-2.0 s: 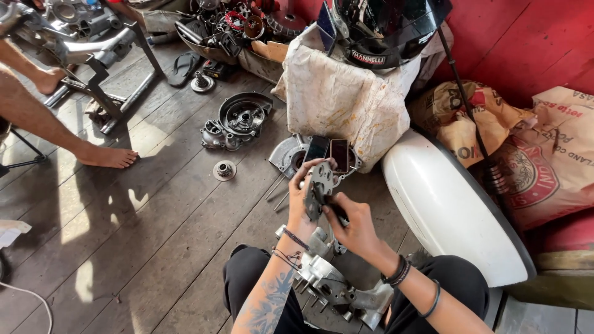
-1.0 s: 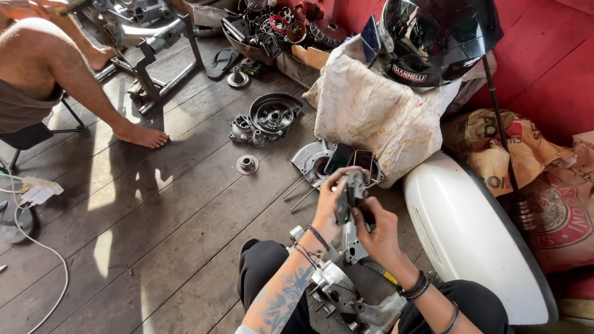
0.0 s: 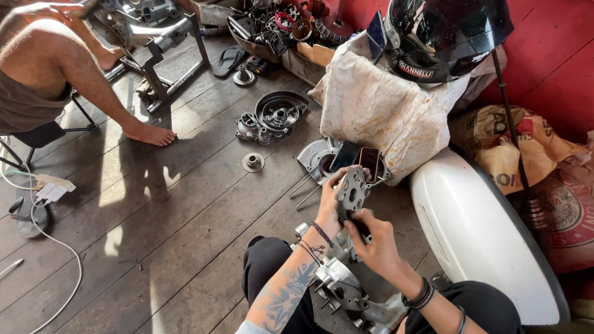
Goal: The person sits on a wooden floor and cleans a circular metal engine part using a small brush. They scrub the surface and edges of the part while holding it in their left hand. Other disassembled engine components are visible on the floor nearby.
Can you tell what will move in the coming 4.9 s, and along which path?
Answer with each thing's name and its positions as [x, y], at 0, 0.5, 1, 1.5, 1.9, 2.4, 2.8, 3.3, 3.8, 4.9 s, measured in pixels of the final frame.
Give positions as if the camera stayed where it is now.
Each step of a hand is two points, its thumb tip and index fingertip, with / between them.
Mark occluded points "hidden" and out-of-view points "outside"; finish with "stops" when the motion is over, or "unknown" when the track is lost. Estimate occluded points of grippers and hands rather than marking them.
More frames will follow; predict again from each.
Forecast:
round metal engine plate with holes: [351, 194] [346, 193] [308, 190] [317, 190] [327, 188] [318, 194] [317, 191] [324, 193] [322, 194] [335, 190]
small black-handled brush: [360, 226] [365, 215] [327, 225] [334, 226] [350, 215] [334, 228] [342, 214] [341, 231] [345, 216] [355, 219]
left hand: [353, 175]/[363, 168] [346, 172]/[355, 165] [306, 169]/[315, 161] [317, 168]/[321, 160] [329, 169]/[333, 161] [316, 174]/[322, 167] [319, 174]/[325, 166] [324, 173]/[329, 166] [322, 175]/[327, 168] [334, 171]/[339, 167]
right hand: [347, 219]/[349, 223] [348, 214]/[349, 216] [321, 224]/[322, 220] [326, 227]/[329, 227] [342, 215]/[344, 213] [328, 226]/[328, 219] [335, 216]/[336, 211] [335, 226]/[334, 220] [337, 220]/[335, 217] [347, 218]/[348, 214]

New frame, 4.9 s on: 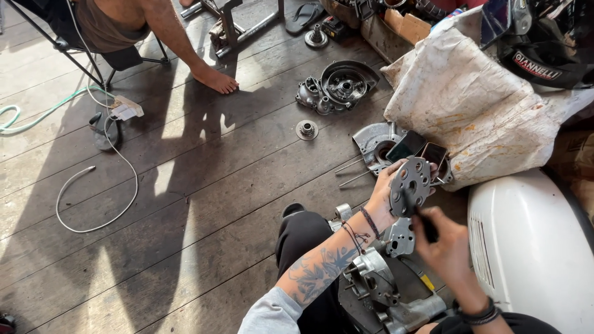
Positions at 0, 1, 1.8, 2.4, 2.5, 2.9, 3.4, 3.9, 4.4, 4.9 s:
round metal engine plate with holes: [410, 186] [392, 185] [400, 186] [406, 186] [404, 187] [400, 182] [400, 184] [412, 186] stops
small black-handled brush: [425, 223] [413, 212] [409, 224] [425, 214] [405, 233] [408, 224] [418, 213] [420, 220] [415, 225] [418, 225]
left hand: [417, 166]/[423, 163] [401, 163]/[409, 161] [408, 165]/[415, 161] [414, 166]/[420, 164] [411, 164]/[418, 161] [406, 161]/[417, 155] [411, 166]/[415, 158] [419, 163]/[424, 157] stops
right hand: [416, 219]/[418, 216] [402, 210]/[405, 205] [399, 219]/[403, 214] [410, 211]/[414, 211] [395, 222]/[399, 223] [404, 217]/[406, 214] [407, 213]/[409, 209] [408, 219]/[412, 219] stops

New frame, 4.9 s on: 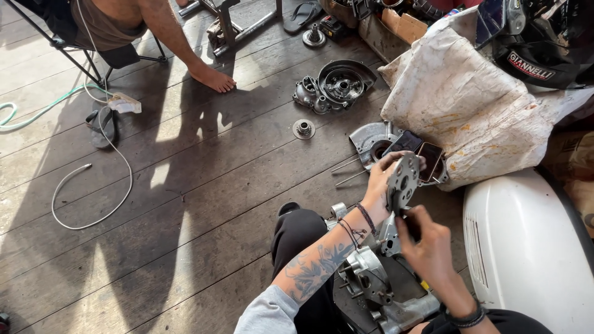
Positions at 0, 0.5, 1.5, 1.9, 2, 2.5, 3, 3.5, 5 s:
round metal engine plate with holes: [403, 183] [411, 191] [412, 189] [402, 186] [410, 190] [404, 190] [398, 184] [405, 185] [391, 181]
small black-handled brush: [410, 225] [426, 216] [414, 225] [407, 227] [426, 216] [415, 221] [400, 232] [419, 218] [394, 222]
left hand: [411, 161]/[414, 157] [419, 169]/[424, 163] [420, 170]/[424, 165] [411, 163]/[415, 159] [418, 171]/[424, 167] [412, 168]/[415, 163] [404, 163]/[407, 159] [412, 166]/[417, 160] [395, 160]/[403, 150]
right hand: [400, 221]/[403, 216] [410, 211]/[414, 211] [403, 219]/[407, 215] [399, 224]/[402, 217] [409, 213]/[414, 210] [401, 217]/[404, 213] [392, 227]/[394, 223] [406, 215]/[409, 210] [384, 216]/[389, 215]

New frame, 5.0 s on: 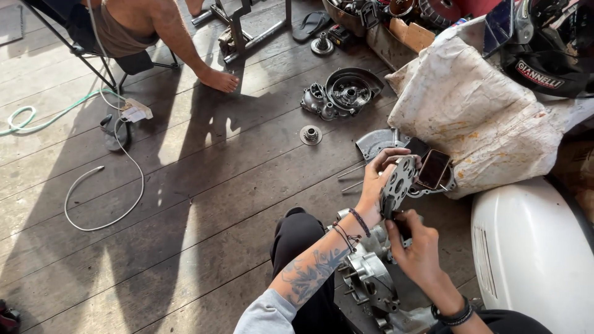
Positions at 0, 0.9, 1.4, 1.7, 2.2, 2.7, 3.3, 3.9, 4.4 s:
round metal engine plate with holes: [398, 186] [422, 195] [430, 202] [424, 197] [421, 197] [415, 188] [420, 199] [420, 201] [414, 192]
small black-handled brush: [401, 227] [431, 220] [447, 217] [437, 218] [432, 218] [419, 220] [435, 216] [441, 212] [412, 220]
left hand: [403, 165]/[411, 156] [425, 182]/[442, 165] [431, 186]/[448, 171] [426, 184]/[442, 169] [426, 183]/[443, 165] [422, 178]/[441, 160] [428, 183]/[445, 167] stops
right hand: [391, 221]/[396, 220] [421, 210]/[423, 210] [433, 206]/[435, 205] [429, 209]/[430, 208] [417, 210]/[420, 210] [411, 212]/[415, 209] [420, 207]/[423, 203] [424, 206]/[428, 202] [405, 218]/[409, 214]

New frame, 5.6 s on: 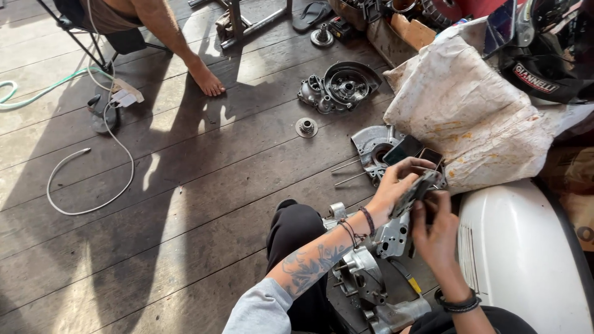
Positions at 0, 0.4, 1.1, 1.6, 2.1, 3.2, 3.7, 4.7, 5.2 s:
round metal engine plate with holes: [416, 193] [409, 187] [419, 187] [428, 188] [415, 193] [419, 195] [415, 198] [409, 186] [417, 191]
small black-handled brush: [428, 211] [405, 221] [439, 202] [472, 212] [461, 203] [474, 193] [468, 194] [424, 202] [415, 226]
left hand: [421, 177]/[437, 161] [411, 171]/[429, 156] [414, 176]/[432, 164] [416, 176]/[429, 166] [415, 175]/[430, 166] [432, 174]/[441, 160] [427, 178]/[443, 164] [409, 167]/[422, 152] [414, 174]/[433, 159]
right hand: [413, 204]/[417, 201] [397, 213]/[401, 211] [437, 204]/[435, 195] [419, 214]/[440, 209] [409, 217]/[430, 199] [424, 196]/[444, 188] [427, 189]/[443, 186] [418, 191]/[415, 201] [428, 190]/[422, 207]

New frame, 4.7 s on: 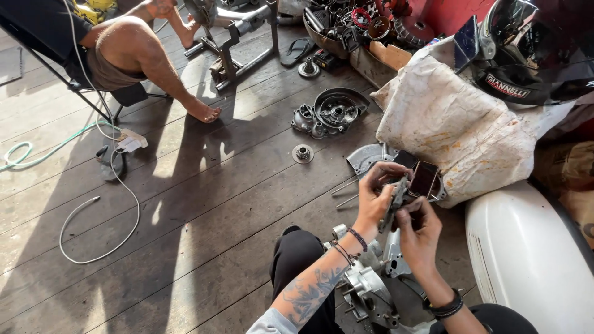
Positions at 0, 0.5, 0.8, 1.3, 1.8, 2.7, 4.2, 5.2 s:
small black-handled brush: [413, 217] [403, 242] [400, 243] [399, 248] [399, 250] [395, 252] [396, 255] [398, 242]
right hand: [405, 207]/[404, 217] [410, 206]/[408, 222] [409, 206]/[407, 224] [409, 208]/[401, 224] [408, 211]/[402, 227] [402, 214]/[400, 229] [408, 212]/[400, 227] [395, 217]/[394, 224]

